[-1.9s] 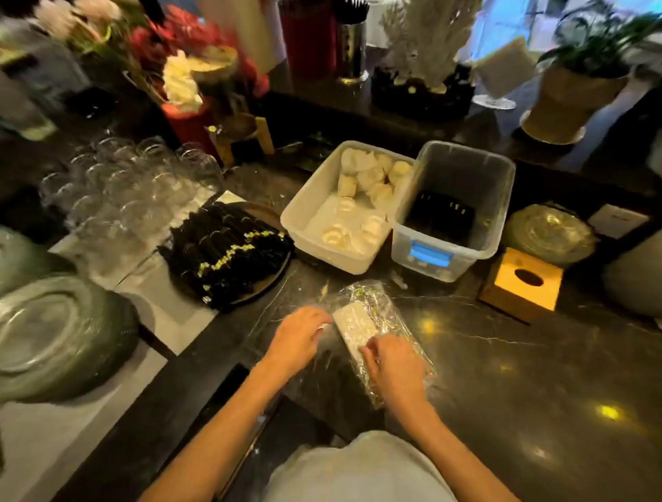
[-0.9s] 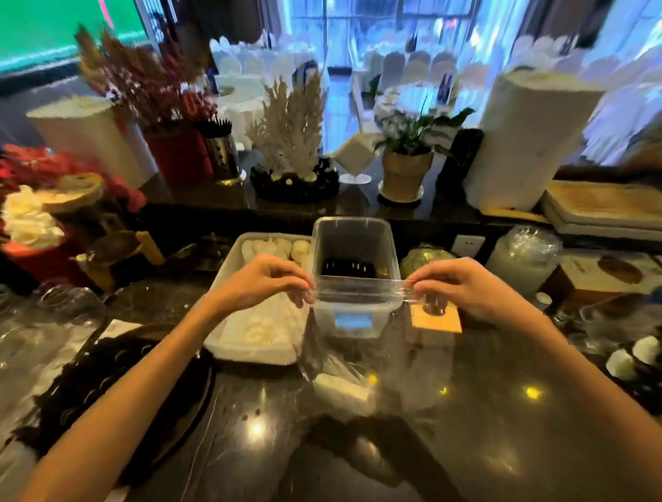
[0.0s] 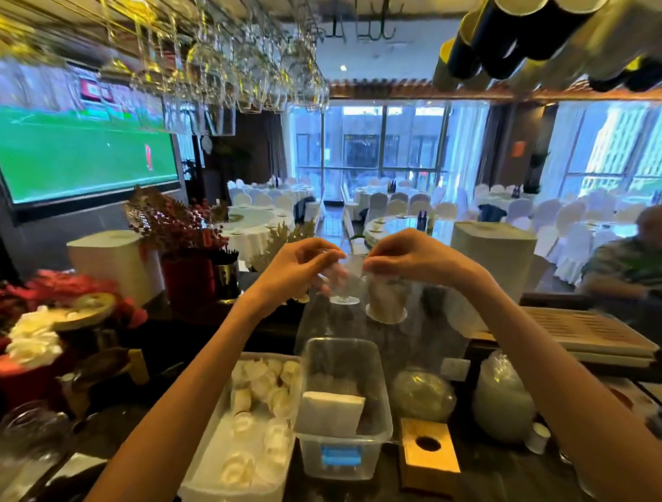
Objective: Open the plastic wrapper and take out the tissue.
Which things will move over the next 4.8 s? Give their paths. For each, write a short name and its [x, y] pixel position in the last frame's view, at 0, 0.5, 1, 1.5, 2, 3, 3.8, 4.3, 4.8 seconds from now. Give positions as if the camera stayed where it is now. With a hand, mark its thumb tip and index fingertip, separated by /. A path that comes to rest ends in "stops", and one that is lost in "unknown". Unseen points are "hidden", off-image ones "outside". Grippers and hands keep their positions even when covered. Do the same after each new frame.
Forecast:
clear plastic wrapper: [367, 347] [357, 328] [351, 331] [357, 333] [341, 325] [377, 342] [397, 353] [533, 493] outside
stack of white tissues: [331, 413] [320, 397] [307, 396] [299, 411] [316, 392] [390, 430] [401, 465] outside outside
left hand: [340, 258]/[345, 259] [316, 251]/[329, 248] [310, 258]/[322, 247] [318, 267]/[329, 261] [276, 241]/[260, 209] [331, 268]/[325, 257] [405, 230]/[401, 237] [494, 427]/[491, 421] outside/[588, 500]
right hand: [363, 265]/[364, 270] [350, 234]/[346, 226] [314, 249]/[323, 241] [343, 211]/[350, 210] [383, 282]/[409, 240] [397, 293]/[423, 238] [416, 328]/[435, 263] [597, 453]/[558, 428] outside

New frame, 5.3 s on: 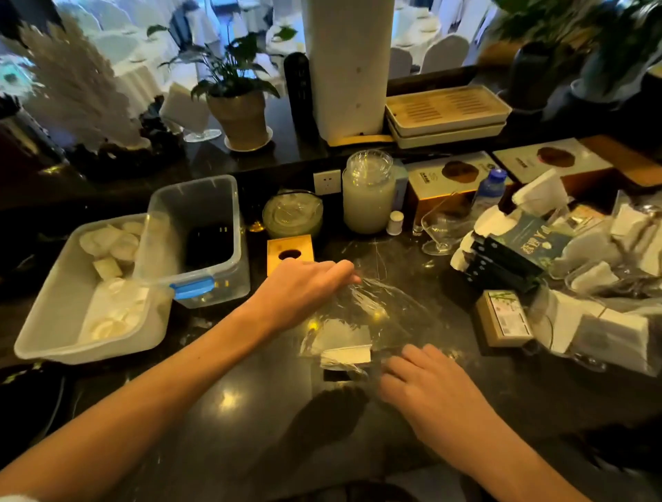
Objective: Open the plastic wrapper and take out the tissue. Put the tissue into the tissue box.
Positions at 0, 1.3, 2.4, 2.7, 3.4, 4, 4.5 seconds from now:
clear plastic wrapper: [362, 326] [353, 330] [255, 422] [232, 394] [220, 412] [216, 407] [216, 407]
stack of white tissues: [344, 350] [327, 351] [360, 345] [367, 367] [370, 370] stops
wooden tissue box: [290, 255] [290, 255] [290, 255] [290, 255] [290, 255] [290, 260] [294, 291]
left hand: [354, 282]/[346, 275] [347, 300]/[342, 288] [212, 470]/[231, 444] outside/[246, 452] [224, 445]/[231, 401] [271, 261]/[271, 258] [274, 296]/[273, 288]
right hand: [402, 429]/[390, 408] [336, 344]/[335, 335] [361, 344]/[365, 336] [367, 367]/[380, 362] [370, 376]/[390, 363] [304, 255]/[310, 253] [310, 286]/[307, 281]

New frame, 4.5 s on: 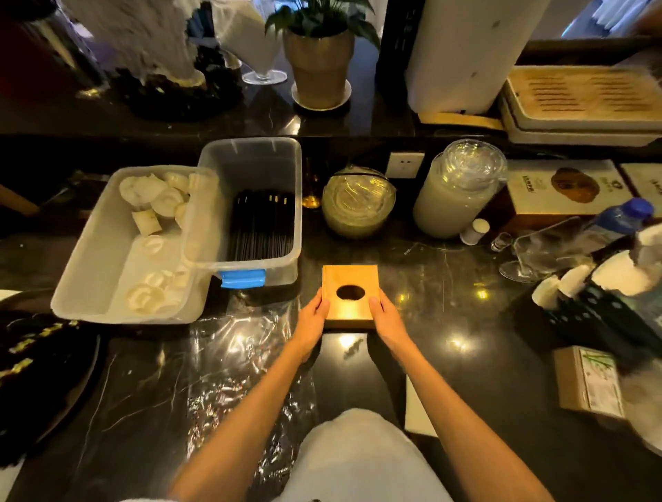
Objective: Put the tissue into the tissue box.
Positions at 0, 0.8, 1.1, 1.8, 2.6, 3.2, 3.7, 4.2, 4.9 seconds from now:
stack of white tissues: [418, 412] [418, 412] [418, 412] [418, 412] [449, 407] [472, 436] [471, 424] [481, 430] [461, 406]
wooden tissue box: [351, 296] [351, 384] [353, 387] [354, 381] [349, 380] [349, 380] [349, 380] [349, 380] [356, 383]
left hand: [329, 301]/[326, 287] [321, 402]/[318, 376] [318, 402]/[319, 376] [323, 417]/[329, 387] [448, 432]/[430, 411] [471, 451]/[431, 404] [466, 442]/[454, 403] [475, 430]/[468, 414] [330, 379]/[319, 356]
right hand: [372, 298]/[367, 287] [348, 427]/[367, 371] [357, 406]/[363, 366] [391, 327]/[390, 313] [482, 421]/[475, 402] [496, 437]/[488, 422] [488, 433]/[489, 392] [505, 430]/[488, 419] [466, 418]/[448, 401]

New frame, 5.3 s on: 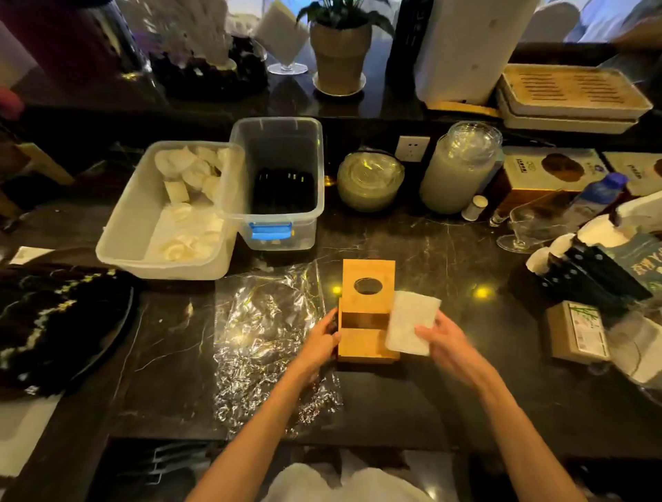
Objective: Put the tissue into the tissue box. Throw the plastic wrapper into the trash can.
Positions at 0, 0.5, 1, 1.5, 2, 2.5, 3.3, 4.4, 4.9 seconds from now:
clear plastic wrapper: [274, 347] [274, 347] [274, 347] [274, 347] [274, 347] [274, 347] [274, 347] [275, 357] [300, 354]
stack of white tissues: [412, 322] [360, 343] [357, 342] [364, 339] [364, 339] [367, 332] hidden hidden hidden
wooden tissue box: [367, 323] [368, 324] [365, 321] [366, 322] [369, 323] [369, 331] [374, 224] [362, 234] [362, 234]
left hand: [345, 333]/[343, 308] [342, 336]/[338, 310] [337, 337]/[333, 305] [334, 316]/[328, 304] [344, 287]/[359, 290] [347, 340]/[346, 299] [354, 242]/[357, 218] [221, 354]/[215, 346] [248, 357]/[232, 353]
right hand: [413, 329]/[411, 309] [370, 345]/[359, 339] [347, 340]/[350, 321] [398, 300]/[398, 288] [419, 282]/[396, 284] [390, 328]/[395, 299] [395, 240]/[392, 212] [319, 329]/[318, 326] [343, 334]/[341, 325]

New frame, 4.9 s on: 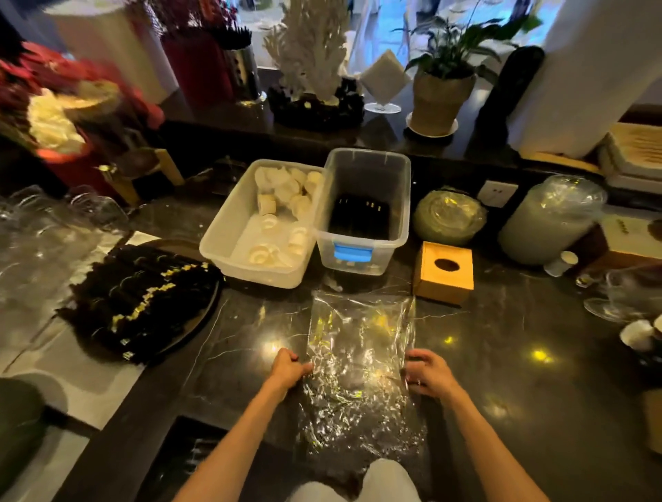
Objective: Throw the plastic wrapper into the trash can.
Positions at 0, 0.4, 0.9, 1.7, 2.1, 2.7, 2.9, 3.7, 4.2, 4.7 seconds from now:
clear plastic wrapper: [360, 378] [378, 375] [425, 227] [425, 147] [424, 176] [409, 177] [403, 187] [432, 185] [456, 210] [444, 225]
left hand: [312, 369]/[298, 362] [321, 362]/[325, 357] [349, 222]/[359, 204] [352, 130]/[354, 139] [335, 133]/[348, 125] [381, 129]/[382, 118] [380, 140]/[380, 127] [368, 163]/[377, 141] [371, 171]/[387, 172] [361, 195]/[382, 175]
right hand: [408, 368]/[406, 358] [436, 374]/[435, 360] [516, 250]/[517, 220] [547, 145]/[531, 143] [501, 102]/[492, 45] [496, 164]/[512, 124] [467, 178]/[472, 147] [491, 179]/[486, 157] [548, 164]/[537, 157] [478, 172]/[464, 118]

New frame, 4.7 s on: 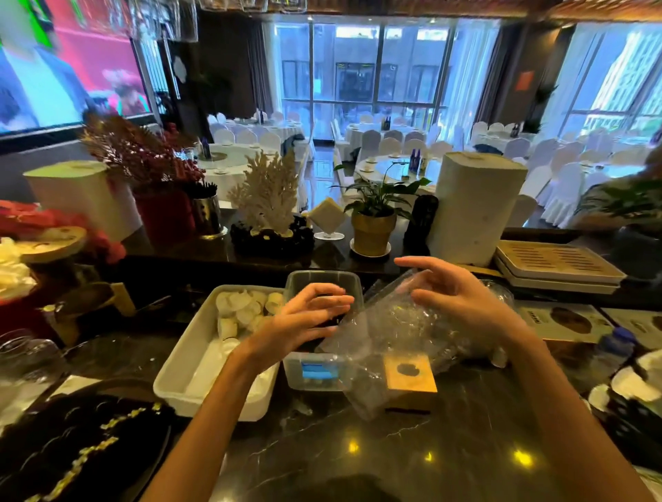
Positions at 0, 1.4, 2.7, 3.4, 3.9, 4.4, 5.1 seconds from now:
clear plastic wrapper: [398, 336] outside outside outside outside outside outside
left hand: [330, 321]/[343, 301] outside outside outside outside outside outside
right hand: [414, 295]/[396, 260] outside outside outside outside outside outside

